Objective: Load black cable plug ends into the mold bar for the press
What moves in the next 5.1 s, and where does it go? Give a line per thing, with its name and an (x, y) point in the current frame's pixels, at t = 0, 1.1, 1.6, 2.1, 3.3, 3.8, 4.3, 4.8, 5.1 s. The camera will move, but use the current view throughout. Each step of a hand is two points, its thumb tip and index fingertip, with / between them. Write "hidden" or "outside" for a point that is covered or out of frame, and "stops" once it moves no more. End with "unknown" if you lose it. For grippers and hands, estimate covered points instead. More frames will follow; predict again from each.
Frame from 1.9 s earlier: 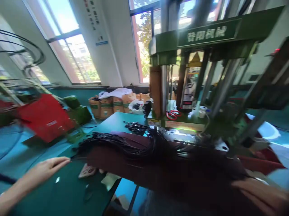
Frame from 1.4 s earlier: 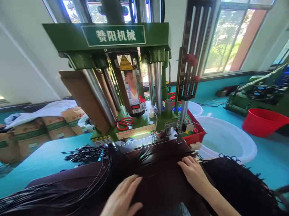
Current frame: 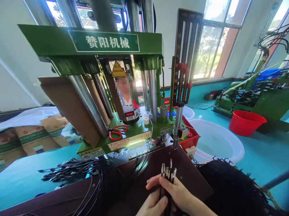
bunch of black cables with metal plug ends: (168, 183) (173, 170) (168, 173) (155, 166) (172, 176) (159, 170) (166, 174) (167, 174) (163, 173)
long metal mold bar: hidden hidden hidden (164, 147) (175, 164) (176, 164) (172, 164) stops
right hand: (162, 177)/(153, 183) (171, 153)/(162, 154) (164, 160)/(158, 148) (161, 149)/(155, 148) (181, 170)/(175, 166) (181, 170)/(176, 164) (181, 172)/(175, 165) stops

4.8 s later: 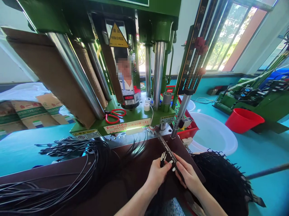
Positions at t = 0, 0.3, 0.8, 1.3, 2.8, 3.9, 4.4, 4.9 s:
bunch of black cables with metal plug ends: (163, 161) (159, 160) (158, 160) (159, 160) (146, 159) (151, 164) (148, 164) (149, 165)
long metal mold bar: (169, 152) (169, 153) (168, 156) (168, 156) (167, 156) (164, 159) (163, 158) (161, 158)
left hand: (174, 161)/(168, 167) (165, 157)/(165, 163) (168, 160)/(165, 164) (168, 161)/(165, 165) (150, 150)/(154, 154) (157, 154)/(154, 162) (147, 150)/(146, 160) (152, 153)/(149, 160)
right hand: (176, 162)/(171, 154) (177, 162)/(172, 154) (176, 163)/(170, 156) (176, 165)/(170, 157) (176, 165)/(169, 157) (173, 169)/(167, 159) stops

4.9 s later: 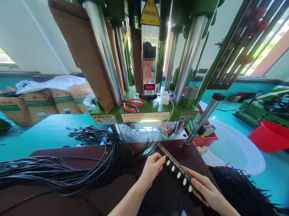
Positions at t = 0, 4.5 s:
long metal mold bar: (176, 164) (172, 156)
set of black cables with molded plugs: (148, 146) (150, 137)
left hand: (167, 156)/(163, 163) (158, 134)/(161, 139)
right hand: (190, 177)/(180, 167) (163, 114)/(161, 119)

